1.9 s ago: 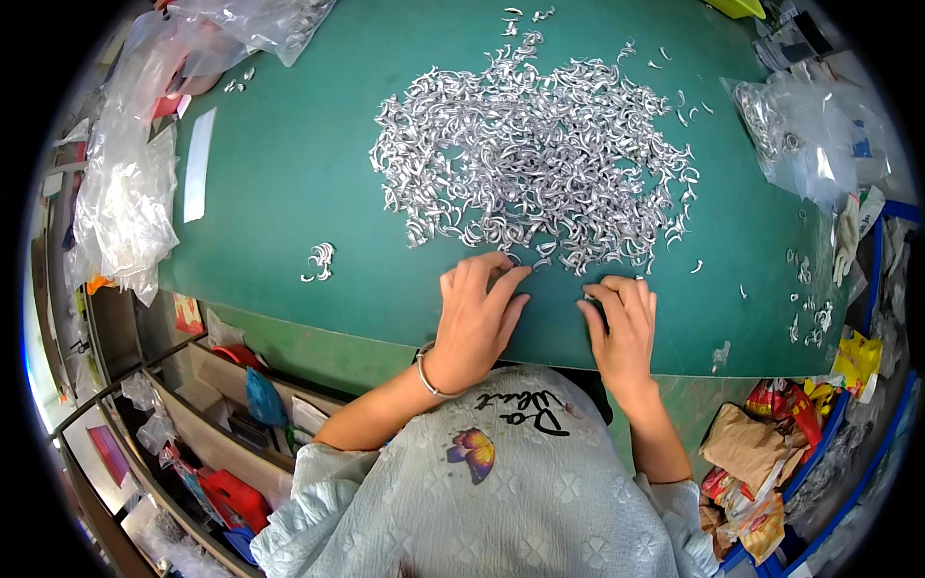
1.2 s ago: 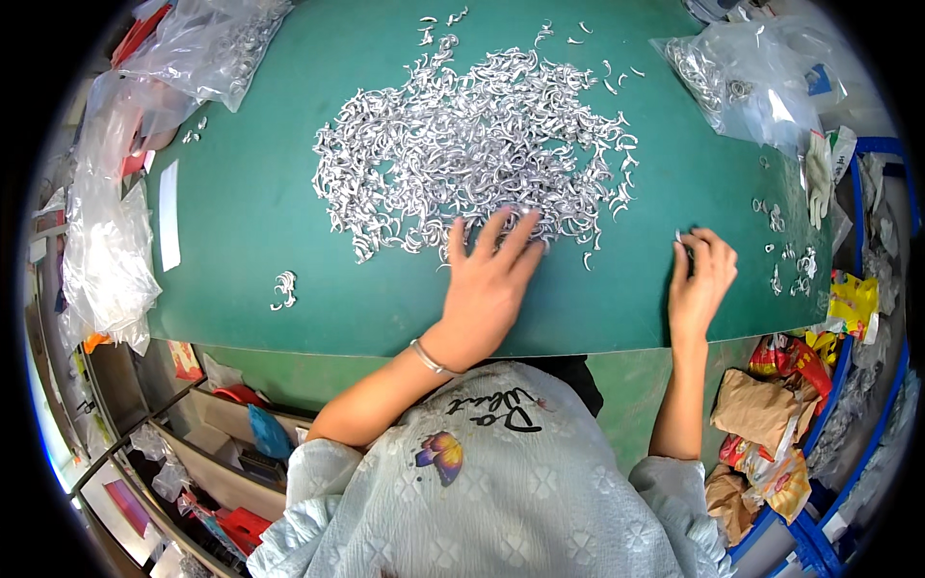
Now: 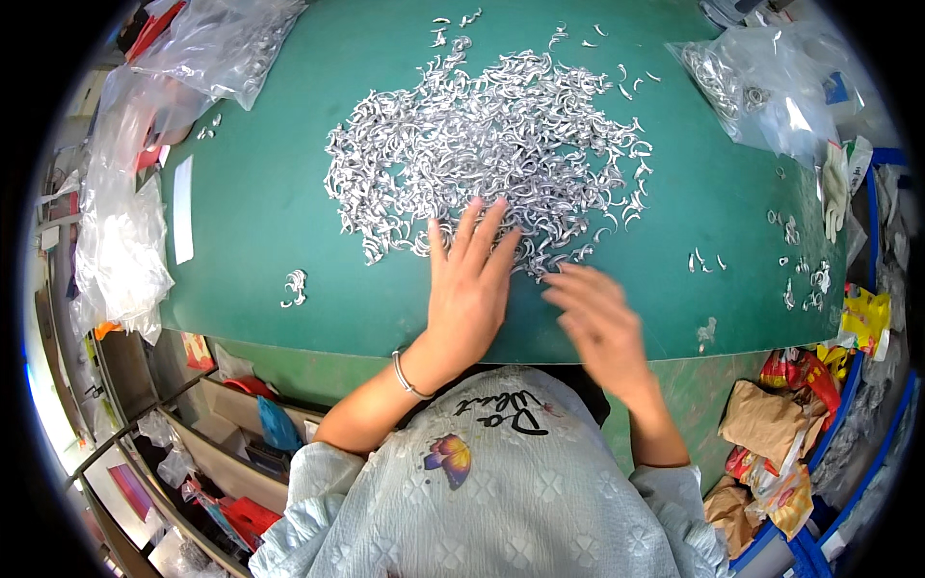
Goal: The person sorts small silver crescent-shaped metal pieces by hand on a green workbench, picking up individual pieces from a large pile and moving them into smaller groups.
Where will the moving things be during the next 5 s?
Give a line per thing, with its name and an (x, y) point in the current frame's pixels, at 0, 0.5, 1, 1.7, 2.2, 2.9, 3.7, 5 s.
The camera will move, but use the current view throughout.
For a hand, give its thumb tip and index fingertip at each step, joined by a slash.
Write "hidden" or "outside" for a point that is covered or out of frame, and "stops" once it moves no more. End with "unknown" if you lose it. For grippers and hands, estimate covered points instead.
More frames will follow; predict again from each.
left hand: (501, 264)/(516, 229) (513, 318)/(535, 298) (532, 310)/(551, 285) (546, 311)/(576, 286) (540, 312)/(563, 289) (531, 307)/(547, 285) (540, 297)/(557, 268) (559, 325)/(580, 308)
right hand: (560, 322)/(550, 295) (608, 257)/(612, 243) (600, 234)/(605, 227) (597, 259)/(605, 244) (598, 256)/(602, 247) (592, 274)/(599, 266) (582, 282)/(589, 268) (602, 247)/(602, 233)

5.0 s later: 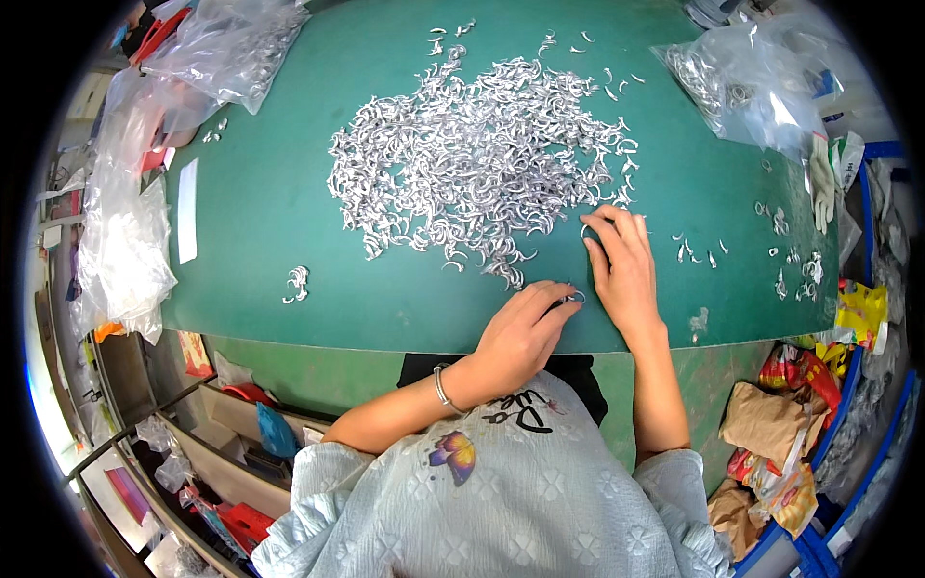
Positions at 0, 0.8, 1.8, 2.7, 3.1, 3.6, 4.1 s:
small silver crescent piece: (644, 223) (644, 223) (645, 223) (588, 264) (582, 280) hidden hidden
bunch of silver crescent pieces: (574, 298) (547, 298) (569, 306) (546, 308) (536, 310) (554, 301) hidden
left hand: (553, 319)/(574, 300) (487, 287)/(494, 259) (553, 319)/(572, 286) (541, 334)/(556, 314) (535, 333)/(552, 312) (549, 325)/(563, 303) (569, 329)/(585, 302)
right hand: (593, 242)/(593, 228) (552, 282)/(548, 267) (653, 235)/(663, 222) (606, 298)/(595, 271) (596, 287)/(602, 263) (602, 276)/(595, 241) (620, 233)/(615, 201)

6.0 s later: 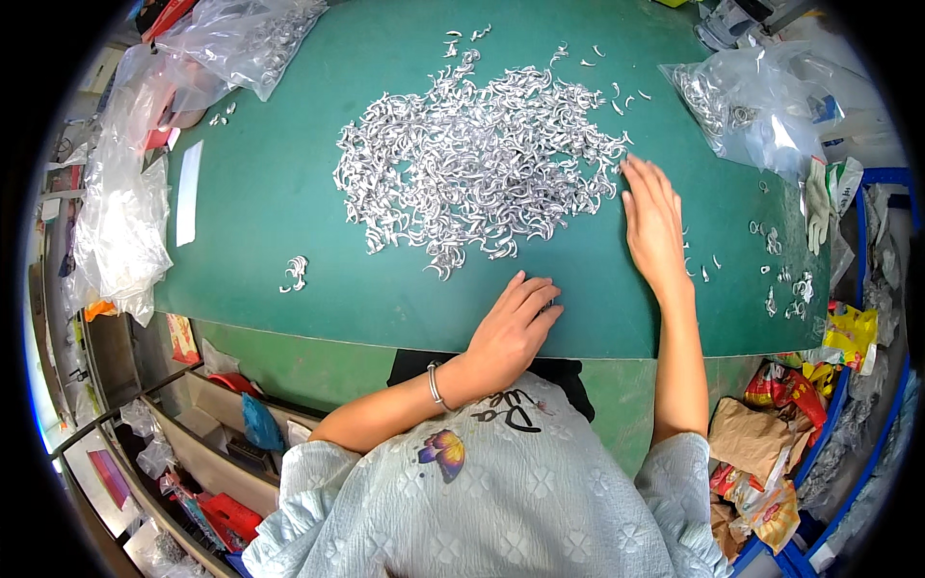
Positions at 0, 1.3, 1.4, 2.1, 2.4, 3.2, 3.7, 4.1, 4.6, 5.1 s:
small silver crescent piece: hidden (594, 256) (594, 256) (594, 256) (598, 259) (566, 281) (567, 283) hidden hidden hidden
small silver crescent piece: hidden (610, 234) (614, 238) (575, 307) hidden hidden hidden hidden hidden hidden
bunch of silver crescent pieces: hidden hidden hidden hidden (517, 300) (523, 305) (494, 304) (472, 303) (445, 302) (299, 264)
right hand: (627, 194)/(627, 163) (616, 248)/(617, 239) (619, 251)/(620, 243) (597, 298)/(595, 282) (607, 266)/(608, 256) (578, 291)/(581, 284) (576, 286)/(575, 275) (583, 292)/(577, 278) (585, 291)/(577, 284) (574, 279)/(565, 273)

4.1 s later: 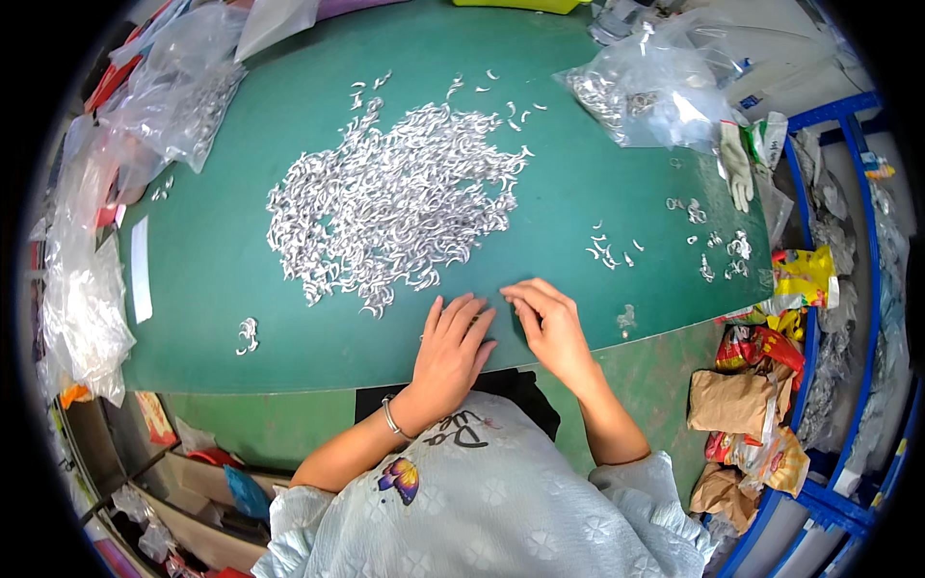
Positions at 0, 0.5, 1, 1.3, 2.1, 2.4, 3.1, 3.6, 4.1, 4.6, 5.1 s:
bunch of silver crescent pieces: (409, 335) (385, 338) (250, 323) (259, 316) (228, 327) stops
left hand: (484, 346)/(491, 315) (409, 352)/(405, 337) (283, 324)/(272, 319) (288, 312)/(267, 303) (395, 325)/(388, 294) (392, 357)/(393, 337) (414, 432)/(418, 423) (403, 428)/(406, 405) (410, 429)/(409, 401) (357, 416)/(358, 410) (368, 420)/(368, 423)
right hand: (511, 305)/(503, 293) (513, 304)/(504, 299) (501, 295)/(491, 291) (402, 321)/(378, 288) (481, 251)/(478, 238) (458, 373)/(455, 368) (567, 439)/(574, 431) (546, 425)/(561, 431) (540, 417)/(555, 414) (539, 430)/(549, 424) (555, 436)/(559, 433)

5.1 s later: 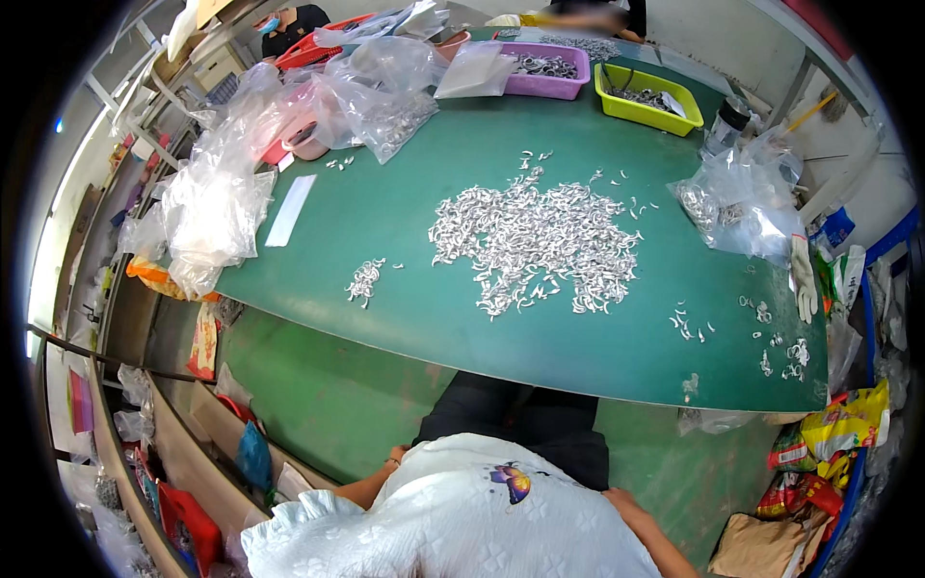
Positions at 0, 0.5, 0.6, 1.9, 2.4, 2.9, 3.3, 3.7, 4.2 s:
left hand: (412, 449)/(411, 453) (414, 382)/(424, 383) (430, 364)/(442, 364) (526, 368)/(540, 341) (525, 368)/(533, 351) (534, 374)/(543, 342) (544, 380)/(555, 347) (521, 382)/(543, 361) (527, 373)/(543, 353)
right hand: (590, 512)/(594, 512) (585, 515)/(591, 516) (585, 514)/(592, 515) (559, 331)/(560, 316) (563, 345)/(567, 335) (562, 347)/(559, 332) (584, 334)/(583, 322) (586, 345)/(590, 335) (586, 340)/(588, 334)

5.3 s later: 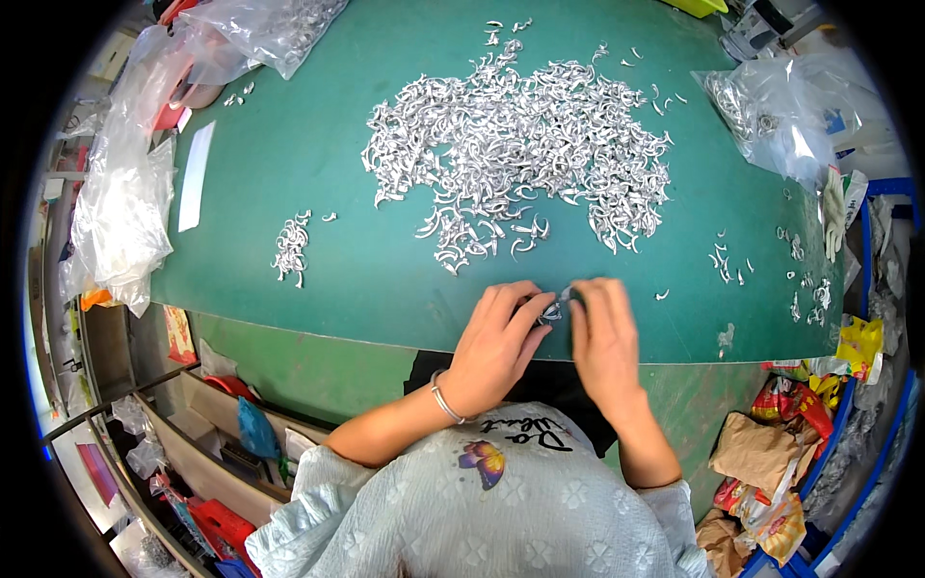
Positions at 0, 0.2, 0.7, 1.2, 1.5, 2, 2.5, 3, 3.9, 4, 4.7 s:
small bunch of silver crescent pieces: (549, 311) (542, 314) hidden hidden hidden hidden (533, 325) (436, 301) (288, 264) stops
left hand: (541, 333)/(551, 295) (543, 341)/(560, 304) (539, 341)/(557, 310) (539, 341)/(554, 316) (546, 344)/(562, 323) (548, 343)/(567, 316) (543, 346)/(553, 329) (470, 329)/(472, 316) (474, 312)/(485, 281) (492, 316)/(505, 284) (437, 262)/(472, 223)
right hand: (577, 307)/(580, 285) (597, 297)/(598, 279) (575, 309)/(577, 299) (578, 318)/(581, 310) (603, 262)/(613, 256) (605, 267)/(611, 255) (681, 287)/(692, 288) (623, 241)/(642, 193) (521, 342)/(531, 277) (544, 330)/(545, 282) (616, 294)/(626, 249)

